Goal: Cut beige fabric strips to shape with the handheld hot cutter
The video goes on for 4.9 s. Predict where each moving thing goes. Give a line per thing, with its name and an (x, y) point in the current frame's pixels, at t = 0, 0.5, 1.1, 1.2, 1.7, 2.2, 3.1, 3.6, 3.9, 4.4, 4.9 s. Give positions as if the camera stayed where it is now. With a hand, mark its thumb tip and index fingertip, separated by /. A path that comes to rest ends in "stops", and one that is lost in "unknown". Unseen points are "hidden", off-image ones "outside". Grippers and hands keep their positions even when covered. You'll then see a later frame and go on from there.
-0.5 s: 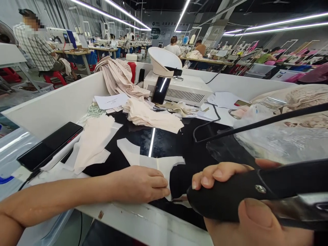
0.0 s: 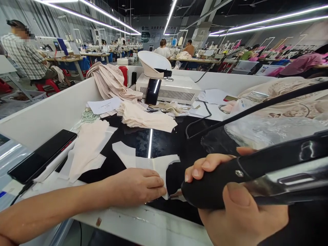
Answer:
black handheld hot cutter: (261, 179) (257, 181) (257, 180) (254, 177) (252, 178) (258, 183) (302, 156) (300, 156) (301, 157) (301, 157) (316, 165)
beige fabric piece: (150, 165) (149, 165) (149, 164) (149, 164) (149, 164) (151, 167) (141, 183) stops
left hand: (162, 192)/(165, 191) (162, 192)/(164, 191) (160, 190)/(161, 190) (160, 190)/(162, 189) (161, 189)/(163, 190) (157, 187)/(166, 190) (178, 198)/(180, 188) (175, 196)/(176, 183) stops
right hand: (217, 166)/(236, 149) (216, 173)/(235, 151) (218, 167)/(239, 148) (220, 168)/(241, 148) (211, 163)/(234, 145) (209, 171)/(230, 154) (237, 147)/(255, 151) (238, 149)/(257, 149) (236, 148)/(255, 152) (238, 147)/(255, 150) (245, 155)/(266, 149)

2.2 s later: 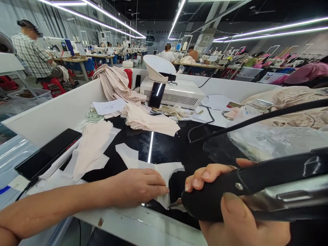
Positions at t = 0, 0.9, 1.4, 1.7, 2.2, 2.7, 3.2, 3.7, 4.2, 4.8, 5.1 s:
black handheld hot cutter: (264, 191) (307, 168) (306, 168) (306, 168) (307, 168) (322, 177) (320, 180) (310, 178) (279, 160) (297, 164) (298, 175)
beige fabric piece: (153, 169) (142, 186) (141, 185) (141, 186) (142, 186) (143, 186) (147, 186) (153, 195) (153, 197) (154, 199) (153, 200)
left hand: (159, 190)/(167, 194) (179, 203)/(182, 192) (176, 200)/(177, 188) (176, 200)/(178, 188) (175, 198)/(178, 188) (176, 199)/(179, 188) (171, 197)/(174, 189) (168, 194)/(167, 191) stops
right hand: (214, 178)/(235, 161) (242, 155)/(260, 160) (243, 157)/(262, 158) (241, 156)/(260, 160) (243, 155)/(260, 159) (250, 163)/(271, 159) (246, 164)/(269, 160) (242, 164)/(273, 159) (220, 150)/(248, 144) (230, 152)/(264, 149) (233, 161)/(260, 153)

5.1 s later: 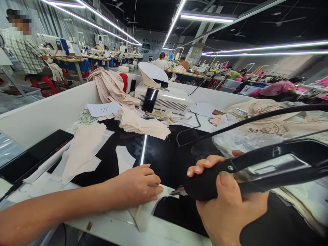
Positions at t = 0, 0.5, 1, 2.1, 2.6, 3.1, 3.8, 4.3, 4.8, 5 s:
black handheld hot cutter: (259, 172) (270, 174) (277, 191) (283, 224) (270, 210) (259, 199) (252, 174) (234, 162) (226, 158) (222, 156)
beige fabric piece: (143, 202) (144, 203) (146, 193) (143, 177) (145, 178) (146, 177) (146, 176) (144, 173) stops
left hand: (157, 194)/(157, 192) (156, 194)/(157, 192) (138, 190)/(152, 194) (147, 194)/(151, 196) outside/(163, 202) outside/(165, 203) outside/(165, 206) (148, 239)/(162, 206) stops
right hand: (212, 161)/(234, 154) (217, 163)/(241, 158) (214, 170)/(246, 169) (214, 186)/(253, 187) unknown

